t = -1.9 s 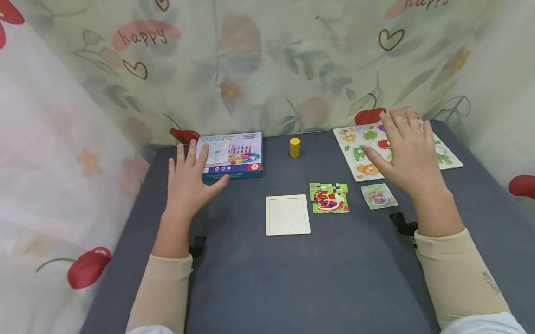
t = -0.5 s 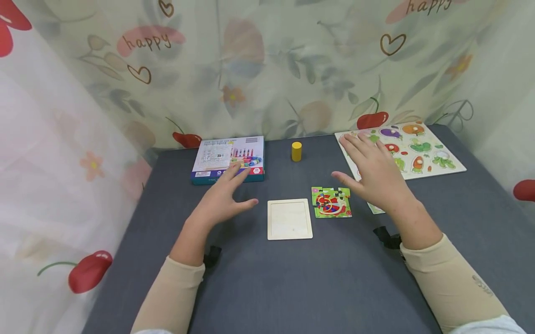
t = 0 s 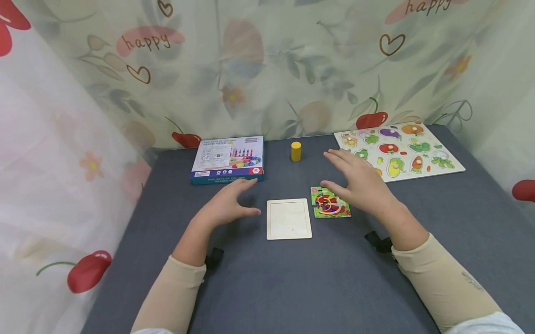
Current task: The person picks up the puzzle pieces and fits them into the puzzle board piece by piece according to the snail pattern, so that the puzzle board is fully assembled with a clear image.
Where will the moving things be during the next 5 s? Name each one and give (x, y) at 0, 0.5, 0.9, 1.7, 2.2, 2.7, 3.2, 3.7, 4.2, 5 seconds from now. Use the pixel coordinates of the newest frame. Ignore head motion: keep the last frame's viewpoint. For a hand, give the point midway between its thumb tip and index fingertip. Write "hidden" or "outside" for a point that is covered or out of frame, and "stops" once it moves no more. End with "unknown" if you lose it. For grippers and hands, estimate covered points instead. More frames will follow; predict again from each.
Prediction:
green puzzle piece with pink flower: (316, 190) (316, 190) (316, 190) (315, 191) (316, 189) (320, 178) (322, 173) (319, 166) (304, 170) (279, 193)
left hand: (260, 195) (265, 206) (270, 212) (271, 217) stops
right hand: (322, 170) (316, 179) (317, 185) (316, 190) (317, 190) (321, 180) (322, 176) (322, 168) (308, 171) (282, 191)

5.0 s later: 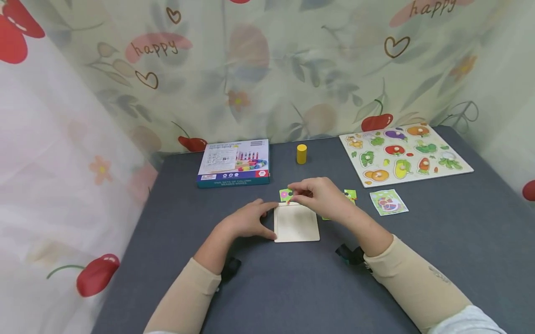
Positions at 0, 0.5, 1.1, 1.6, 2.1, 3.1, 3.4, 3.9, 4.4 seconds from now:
green puzzle piece with pink flower: (286, 195) (283, 204) (283, 210) stops
right hand: (288, 193) (285, 201) (284, 206) (283, 210) (282, 206) (305, 175) (320, 166) (346, 154) (370, 147)

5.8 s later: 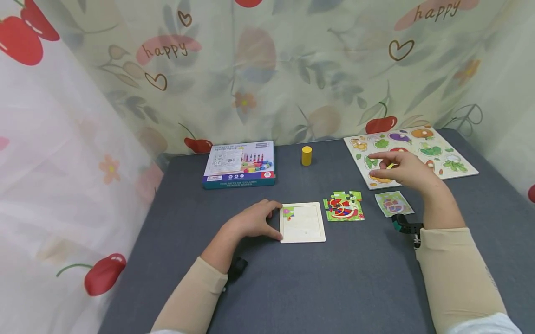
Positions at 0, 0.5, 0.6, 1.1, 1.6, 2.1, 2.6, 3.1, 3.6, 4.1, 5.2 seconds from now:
green puzzle piece with red edge: (339, 194) (339, 194) (339, 194) (339, 194) (337, 193) (337, 191) (339, 191) (341, 189) (344, 184) (351, 172) (339, 168)
right hand: (365, 166) (353, 180) (350, 182) (341, 192) (339, 191) (335, 192) (336, 192) (337, 193) (340, 188) (347, 175) (337, 165)

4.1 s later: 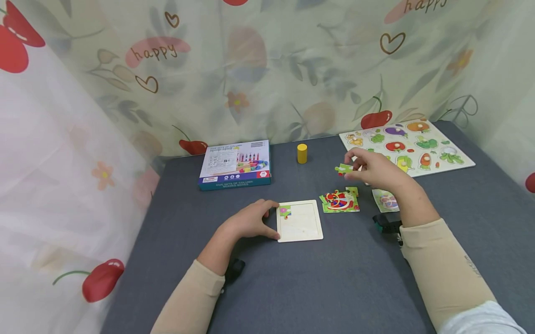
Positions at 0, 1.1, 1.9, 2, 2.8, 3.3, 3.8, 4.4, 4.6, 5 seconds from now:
green puzzle piece with red edge: (344, 169) (329, 164) (303, 178) (302, 180) (292, 198) (294, 203) (294, 208) stops
right hand: (342, 171) (331, 162) (306, 177) (303, 180) (294, 196) (296, 201) (296, 205) (295, 208) stops

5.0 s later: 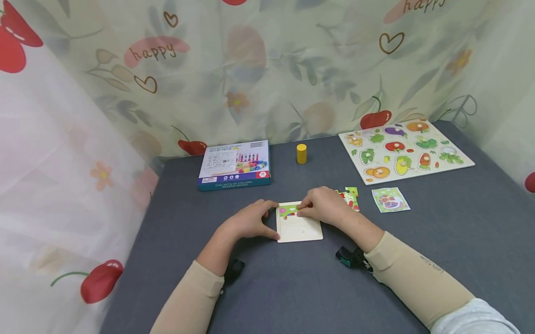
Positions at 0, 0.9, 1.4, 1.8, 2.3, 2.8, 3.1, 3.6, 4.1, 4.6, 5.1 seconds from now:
right hand: (296, 211) (292, 206) (295, 198) (304, 188) (319, 175) (337, 162) (345, 157) (354, 160) (355, 175) (352, 188) (350, 191)

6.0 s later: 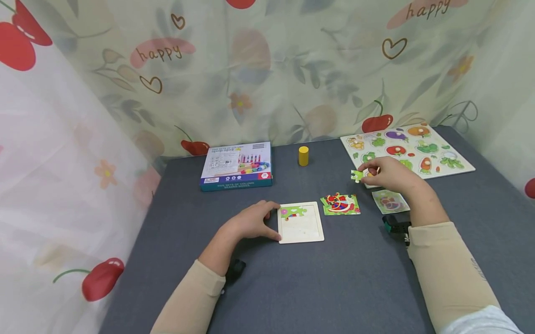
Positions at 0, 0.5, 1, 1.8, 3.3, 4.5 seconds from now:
green corner puzzle piece: (357, 175) (357, 168) (344, 173) (315, 195) (308, 210) (307, 209)
right hand: (356, 177) (356, 169) (345, 173) (317, 196) (310, 210) (307, 209)

